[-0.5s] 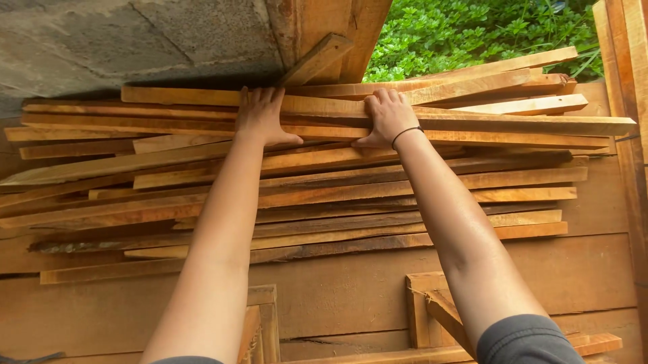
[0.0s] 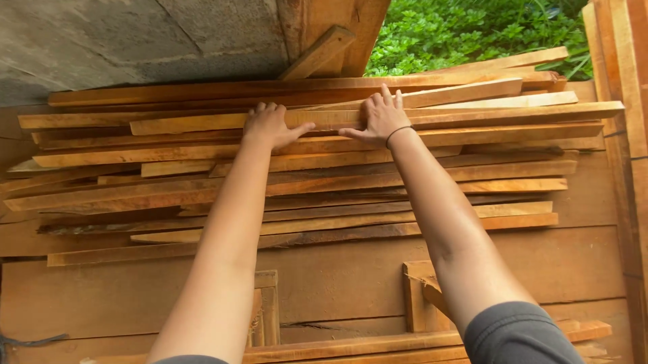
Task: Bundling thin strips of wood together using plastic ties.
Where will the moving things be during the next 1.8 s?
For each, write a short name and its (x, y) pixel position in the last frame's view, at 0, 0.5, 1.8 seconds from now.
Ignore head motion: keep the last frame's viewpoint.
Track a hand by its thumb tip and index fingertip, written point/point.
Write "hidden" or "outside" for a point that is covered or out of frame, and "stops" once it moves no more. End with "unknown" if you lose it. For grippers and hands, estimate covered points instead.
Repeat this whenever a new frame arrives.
long light-brown wood strip: (377, 118) (373, 117) (373, 182)
left hand: (310, 124)/(283, 113) (302, 114)/(283, 115) (298, 188)/(286, 185)
right hand: (342, 134)/(368, 106) (344, 114)/(364, 100) (346, 195)/(367, 176)

